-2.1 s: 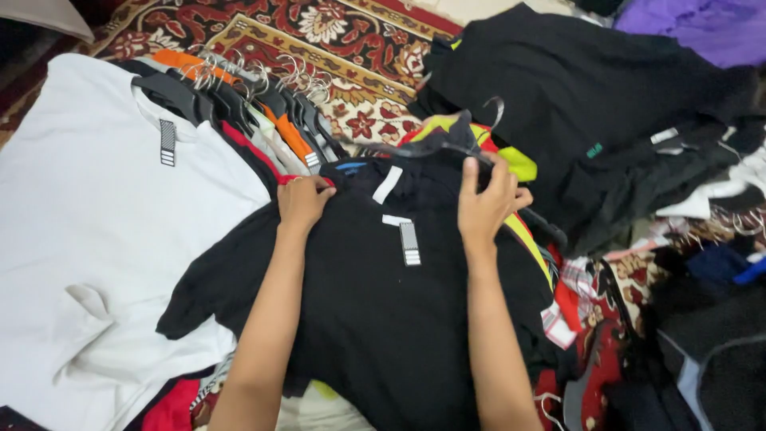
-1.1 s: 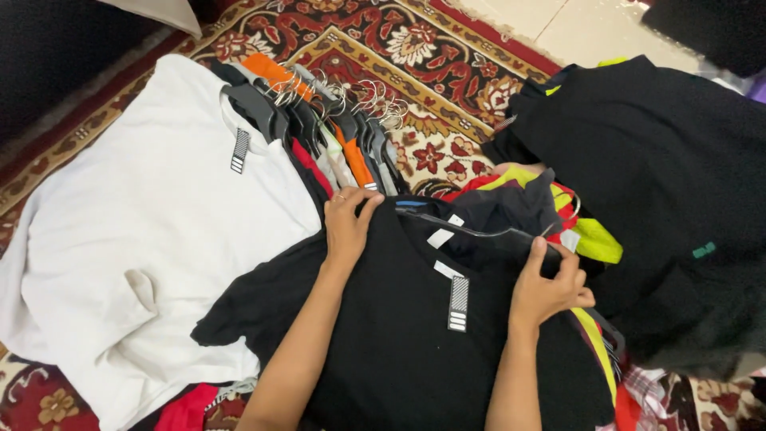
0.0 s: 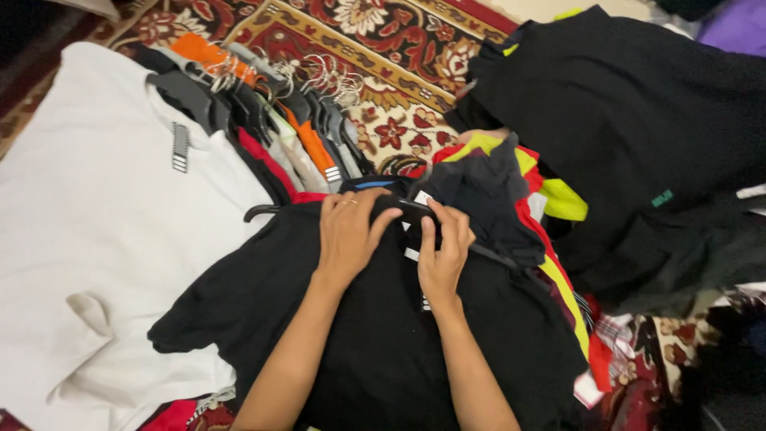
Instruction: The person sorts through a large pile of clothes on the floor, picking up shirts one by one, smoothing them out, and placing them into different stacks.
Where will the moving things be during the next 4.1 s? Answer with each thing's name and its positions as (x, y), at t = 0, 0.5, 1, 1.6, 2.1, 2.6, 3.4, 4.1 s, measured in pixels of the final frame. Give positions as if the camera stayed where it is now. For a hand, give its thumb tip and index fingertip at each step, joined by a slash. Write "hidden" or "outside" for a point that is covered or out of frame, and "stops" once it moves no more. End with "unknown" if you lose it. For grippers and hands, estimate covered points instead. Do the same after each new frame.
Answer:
black long-sleeve shirt with striped tag: (377, 341) (392, 342) (400, 340) (413, 339) (415, 346) (416, 356) (403, 330) (400, 352)
black plastic hanger: (401, 211) (373, 187) (376, 183) (380, 203) (399, 224) (422, 232) (522, 222) (500, 227)
left hand: (399, 211)/(386, 193) (362, 188)/(345, 182) (354, 185)/(335, 181) (374, 204)/(355, 198) (403, 226)/(381, 215) (394, 216)/(378, 208) (310, 222)/(304, 218) (331, 216)/(326, 201)
right hand: (427, 217)/(428, 203) (468, 245)/(463, 239) (482, 273)/(499, 289) (527, 266)/(523, 259) (527, 275)/(524, 261) (468, 266)/(465, 242) (536, 240)/(556, 222) (513, 243)/(539, 226)

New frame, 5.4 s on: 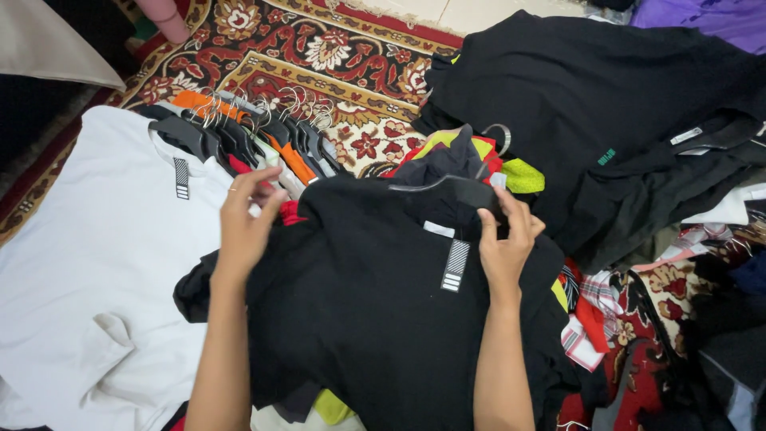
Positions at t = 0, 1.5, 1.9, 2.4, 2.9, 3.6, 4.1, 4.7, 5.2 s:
black long-sleeve shirt with striped tag: (377, 317) (388, 319) (393, 321) (397, 319) (390, 295) (397, 296) (382, 315) (392, 324) (404, 338)
black plastic hanger: (464, 193) (351, 153) (372, 170) (376, 157) (313, 112) (316, 141) (333, 170) (400, 179) (442, 220)
left hand: (283, 192)/(278, 170) (294, 184)/(293, 179) (316, 191)/(311, 186) (320, 184)/(314, 180) (267, 165)/(263, 162) (267, 182)/(263, 176) (285, 194)/(279, 188) (349, 197)/(346, 187) (384, 224)/(381, 217)
right hand: (479, 207)/(496, 189) (562, 209)/(559, 179) (494, 189)/(488, 182) (532, 208)/(587, 151) (586, 253)/(604, 228) (593, 177)/(598, 173) (529, 185)/(526, 157) (475, 202)/(457, 185) (468, 173)/(460, 163)

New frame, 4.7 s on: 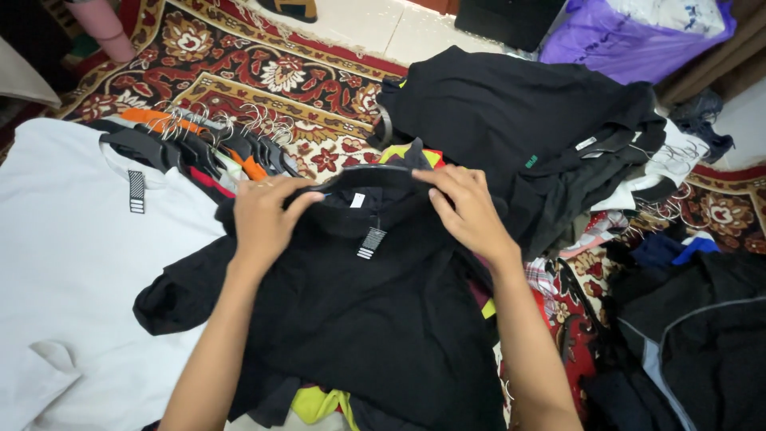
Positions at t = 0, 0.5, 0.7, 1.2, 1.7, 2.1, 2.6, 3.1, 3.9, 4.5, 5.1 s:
black long-sleeve shirt with striped tag: (365, 305) (376, 319) (377, 318) (376, 321) (372, 319) (372, 322) (358, 289) (366, 259) (398, 259) (360, 250) (229, 306)
black plastic hanger: (365, 176) (402, 211) (399, 209) (399, 217) (388, 207) (389, 211) (426, 165) (470, 123) (489, 132) (478, 138) (311, 144)
left hand: (320, 194)/(316, 185) (351, 219)/(348, 214) (351, 223)/(348, 217) (400, 218)/(400, 208) (378, 196)/(381, 197) (377, 196)/(380, 194) (260, 207)/(236, 178) (240, 282)/(228, 272) (343, 322)/(314, 302) (216, 283)/(236, 274) outside/(14, 395)
right hand: (429, 192)/(414, 179) (422, 169)/(414, 161) (429, 169)/(422, 155) (404, 182)/(397, 166) (410, 227)/(404, 212) (407, 236)/(405, 223) (458, 201)/(457, 190) (498, 168)/(502, 158) (504, 179)/(508, 172) (494, 186)/(500, 177) (344, 185)/(348, 175)

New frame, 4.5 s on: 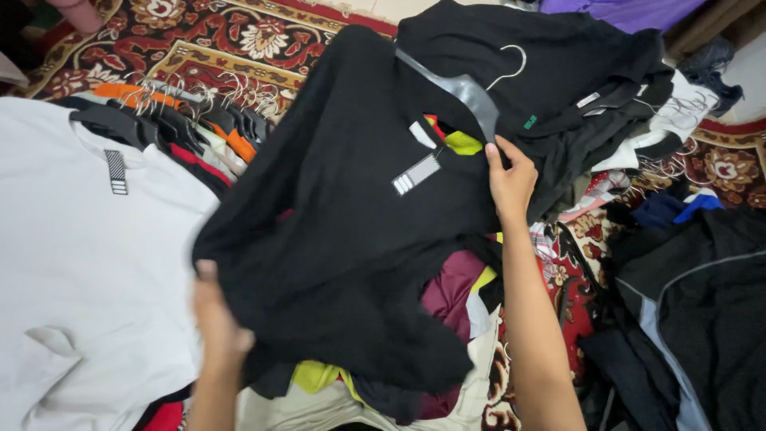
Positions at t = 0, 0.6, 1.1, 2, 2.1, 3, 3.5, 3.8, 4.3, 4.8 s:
black long-sleeve shirt with striped tag: (353, 221) (247, 274) (87, 326) (136, 294) (143, 290) (152, 304) (138, 304) (117, 297) (112, 296) (142, 288)
black plastic hanger: (473, 96) (295, 111) (100, 136) (121, 122) (129, 126) (127, 155) (113, 145) (99, 130) (88, 133) (124, 121)
left hand: (205, 262)/(226, 252) outside/(12, 382) outside (39, 295)/outside (53, 291)/(6, 297) (46, 282)/(1, 290) (36, 234)/(12, 233) (9, 143)/outside (17, 117)/(12, 113) (50, 228)/(20, 231)
right hand: (490, 147)/(497, 138) (332, 154)/(336, 143) (148, 190)/(147, 172) (159, 161)/(139, 134) (157, 165)/(138, 149) (144, 222)/(131, 195) (142, 174)/(125, 141) (132, 170)/(107, 130) (100, 164)/(82, 133) (140, 141)/(139, 117)

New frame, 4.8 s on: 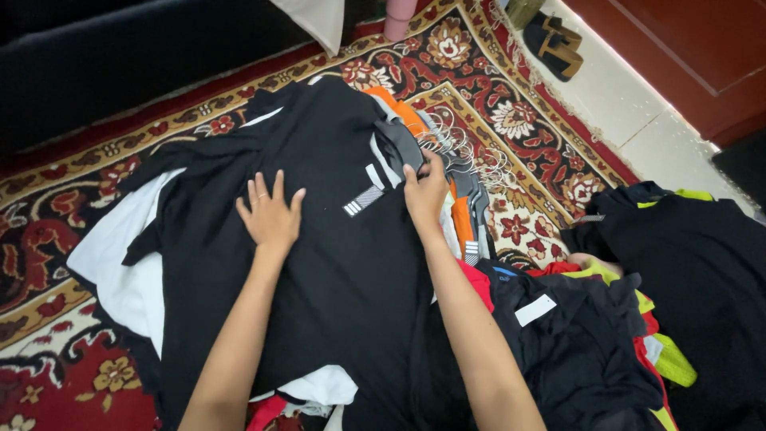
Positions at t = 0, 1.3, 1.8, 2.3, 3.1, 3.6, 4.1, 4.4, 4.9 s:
black plastic hanger: (405, 144) (388, 166) stops
navy T-shirt with blue collar trim: (569, 353) (569, 353) (561, 392) (497, 371) (495, 372) (488, 365) (498, 360) (500, 356) (508, 357)
left hand: (302, 190)/(280, 175) (328, 198)/(326, 183) (510, 277)/(509, 243) (510, 310)/(503, 294) (506, 288)/(498, 280) (508, 283)/(489, 251) (501, 262)/(493, 255) (487, 249)/(479, 247) (487, 260)/(475, 259)
right hand: (406, 167)/(422, 151) (378, 199)/(368, 192) (505, 290)/(507, 276) (642, 378)/(654, 386) (664, 382)/(669, 380) (592, 326)/(593, 325) (711, 416)/(725, 422) (645, 354)/(663, 344) outside

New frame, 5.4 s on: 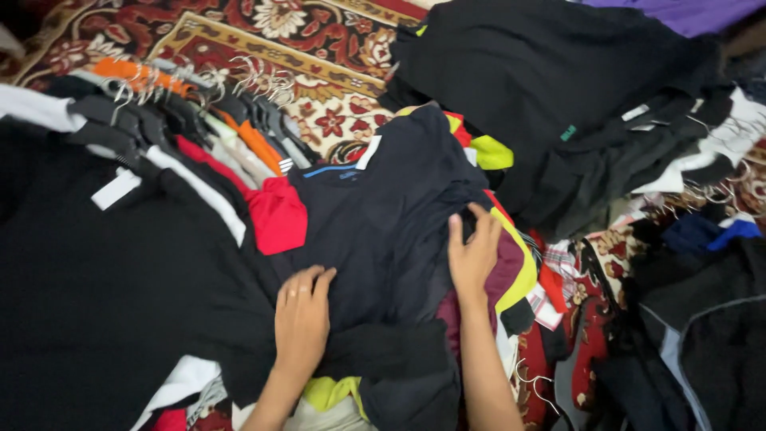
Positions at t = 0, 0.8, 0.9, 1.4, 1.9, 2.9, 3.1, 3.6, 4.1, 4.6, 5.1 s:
navy T-shirt with blue collar trim: (377, 233) (391, 229) (402, 229) (400, 242) (415, 239) (447, 275) (445, 260) (477, 144) (399, 268) (385, 343) (376, 349)
left hand: (325, 293)/(332, 270) (268, 300)/(265, 291) (274, 298)/(275, 288) (290, 280)/(276, 285) (304, 284)/(295, 294) (327, 257)/(328, 252) (320, 177)/(331, 167) (278, 75)/(272, 32) (263, 245)/(260, 239) (175, 338)/(185, 319) (292, 252)/(279, 243)
right hand: (456, 218)/(472, 205) (555, 192)/(554, 202) (573, 204)/(577, 216) (510, 261)/(536, 267) (576, 259)/(578, 254) (599, 298)/(600, 291) (614, 250)/(615, 242) (689, 200)/(741, 179) (546, 327)/(546, 331) outside (474, 249)/(476, 232)

